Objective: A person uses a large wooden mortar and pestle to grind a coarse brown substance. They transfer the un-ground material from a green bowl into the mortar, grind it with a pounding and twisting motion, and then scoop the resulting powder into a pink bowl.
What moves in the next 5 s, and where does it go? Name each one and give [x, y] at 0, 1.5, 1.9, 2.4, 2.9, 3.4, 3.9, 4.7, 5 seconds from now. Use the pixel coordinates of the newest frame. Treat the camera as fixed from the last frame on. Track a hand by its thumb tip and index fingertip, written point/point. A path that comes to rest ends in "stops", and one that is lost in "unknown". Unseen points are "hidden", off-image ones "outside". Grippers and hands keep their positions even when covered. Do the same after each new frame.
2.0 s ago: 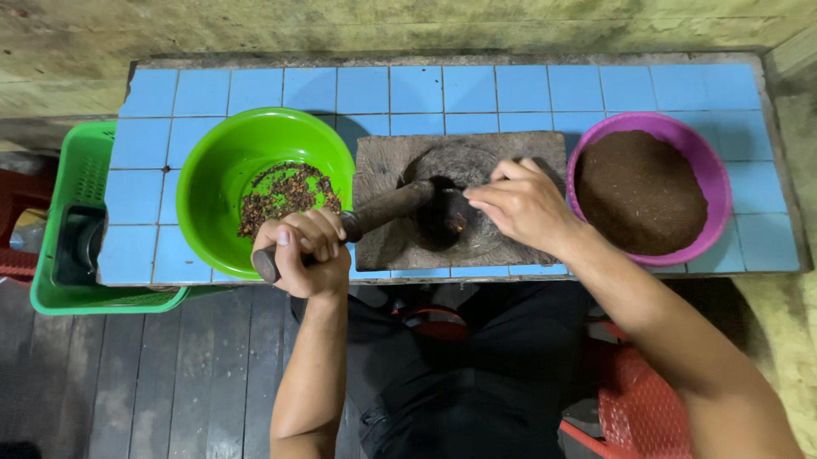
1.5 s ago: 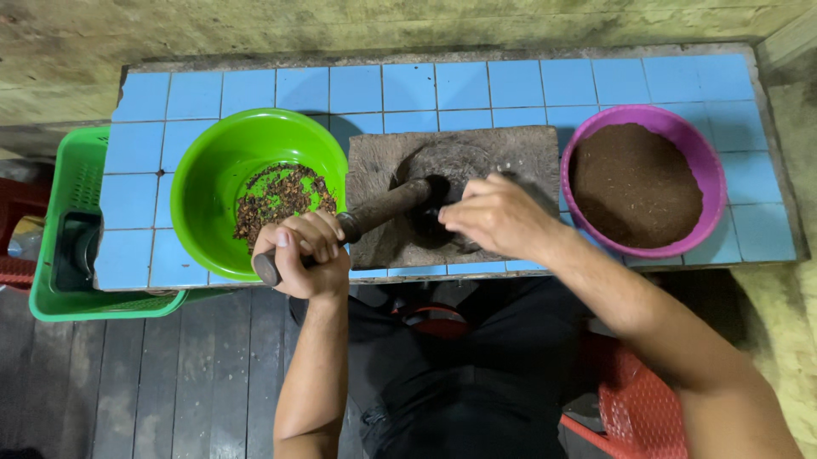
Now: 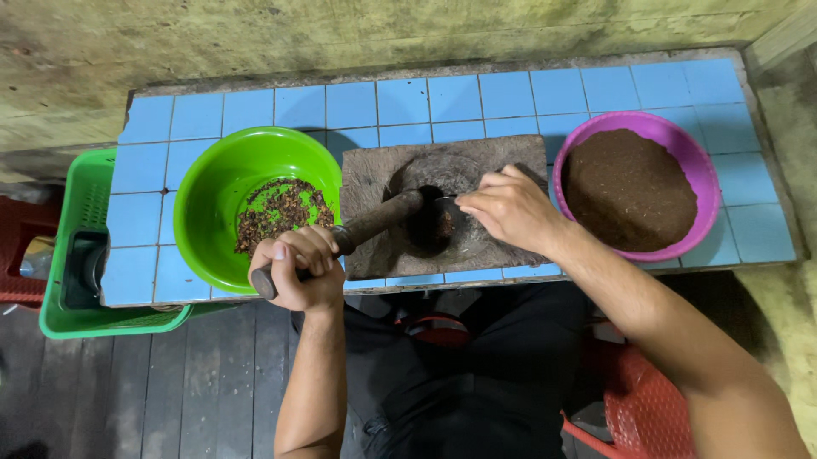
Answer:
right hand: [465, 208]/[460, 208] [466, 214]/[461, 212] [465, 218]/[457, 217] [478, 209]/[472, 210] [467, 203]/[459, 205] [471, 207]/[470, 207] [476, 207]/[472, 206] [450, 217]/[447, 216] [462, 213]/[459, 212]

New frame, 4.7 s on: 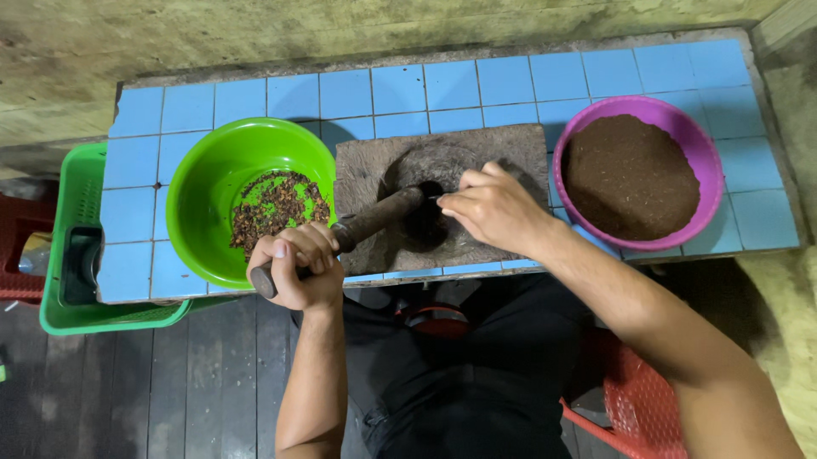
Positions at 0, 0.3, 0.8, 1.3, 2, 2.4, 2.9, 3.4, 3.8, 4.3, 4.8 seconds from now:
wooden pestle: [347, 232] [347, 232] [348, 232] [348, 232] [348, 233] [349, 233] [348, 233] [349, 234] [351, 233] [354, 237] [395, 222]
metal spoon: [446, 200] [458, 197] [451, 207] [448, 209] [456, 200] [470, 202] [461, 192] [467, 194] [472, 200] [501, 97] [493, 109]
left hand: [283, 246]/[299, 266] [284, 246]/[301, 268] [285, 247]/[301, 267] [285, 248]/[302, 268] [283, 249]/[302, 268] [284, 249]/[302, 271] [286, 248]/[303, 269] [285, 250]/[303, 270] [288, 248]/[305, 270] [301, 249]/[315, 274] [360, 212]/[366, 250]
right hand: [446, 209]/[443, 208] [458, 204]/[456, 203] [452, 214]/[450, 215] [452, 213]/[445, 215] [461, 209]/[454, 206] [472, 202]/[466, 202] [466, 199]/[460, 201] [474, 198]/[465, 197] [477, 205]/[472, 207] [524, 102]/[520, 88] [511, 107]/[503, 100]

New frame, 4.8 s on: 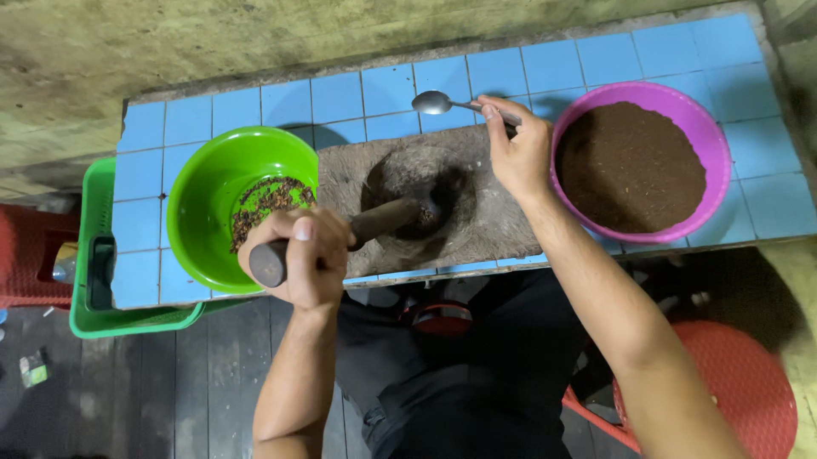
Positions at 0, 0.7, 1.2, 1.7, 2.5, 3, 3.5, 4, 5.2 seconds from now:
wooden pestle: [351, 229] [392, 222] [389, 217] [372, 232] [364, 240] [391, 240] [387, 233] [357, 242] [390, 230]
left hand: [313, 222]/[324, 258] [378, 193]/[382, 230] [397, 192]/[393, 230] [368, 240]/[366, 274] [370, 259]/[370, 284] [398, 244]/[396, 269] [395, 225]/[390, 257] [344, 238]/[349, 270] [397, 230]/[394, 260]
right hand: [485, 104]/[476, 97] [483, 109]/[473, 103] [481, 109]/[471, 104] [480, 111]/[471, 107] [474, 118]/[466, 112] stops

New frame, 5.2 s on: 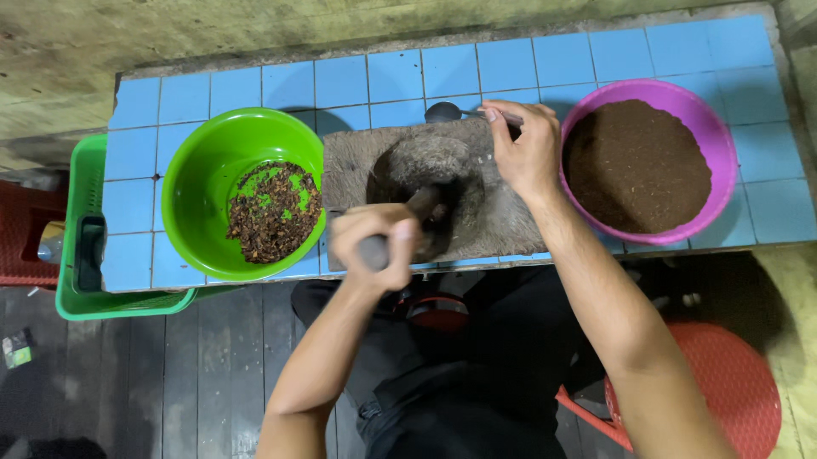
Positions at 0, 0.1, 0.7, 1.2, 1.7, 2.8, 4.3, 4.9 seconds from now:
wooden pestle: [402, 222] [418, 229] [394, 237] [410, 234] [410, 215] [396, 206] [395, 227] [395, 240]
left hand: [410, 222]/[404, 253] [435, 243]/[424, 271] [407, 272]/[398, 290] [425, 249]/[416, 268] [431, 187]/[414, 216] [404, 168]/[401, 207] [408, 252]/[400, 277] [404, 252]/[397, 276]

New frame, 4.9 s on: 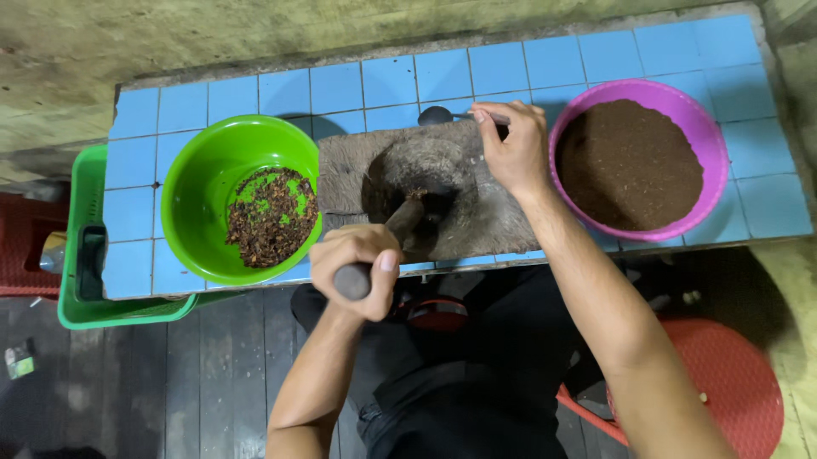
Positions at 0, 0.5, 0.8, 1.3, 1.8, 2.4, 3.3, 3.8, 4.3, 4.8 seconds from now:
wooden pestle: [387, 237] [414, 225] [396, 231] [402, 217] [383, 240] [403, 234] [407, 231] [408, 214] [380, 231] [398, 219]
left hand: [396, 248]/[389, 272] [437, 249]/[424, 271] [402, 235]/[398, 259] [411, 212]/[401, 242] [373, 245]/[374, 273] [410, 250]/[408, 274] [421, 249]/[413, 271] [429, 190]/[419, 216] [361, 225]/[365, 256] [409, 201]/[402, 237]

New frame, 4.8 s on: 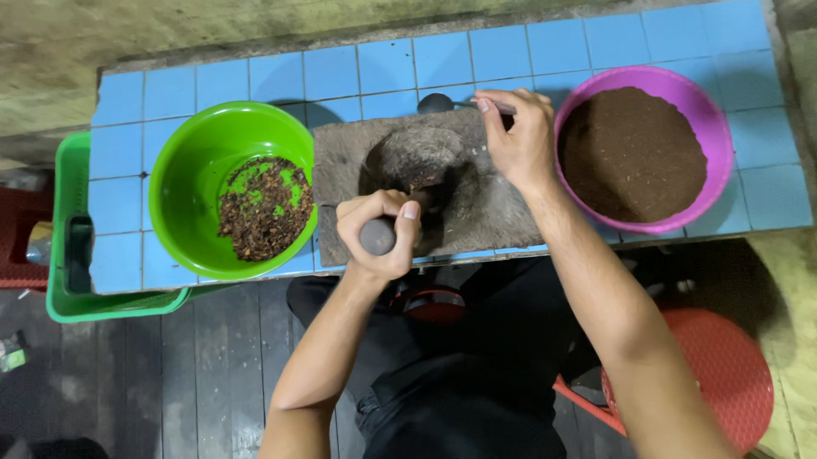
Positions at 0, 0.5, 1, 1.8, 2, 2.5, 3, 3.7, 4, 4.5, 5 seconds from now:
wooden pestle: [400, 215] [366, 240] [407, 230] [395, 210] [391, 216] [370, 222] [392, 228] [418, 209] [399, 226] [378, 206] [383, 222]
left hand: [412, 196]/[404, 234] [357, 247]/[359, 275] [420, 250]/[404, 266] [393, 193]/[379, 226] [376, 218]/[387, 235] [361, 219]/[366, 254] [388, 236]/[391, 265] [437, 223]/[422, 251] [396, 240]/[396, 267] [375, 213]/[372, 245] [374, 214]/[373, 245]

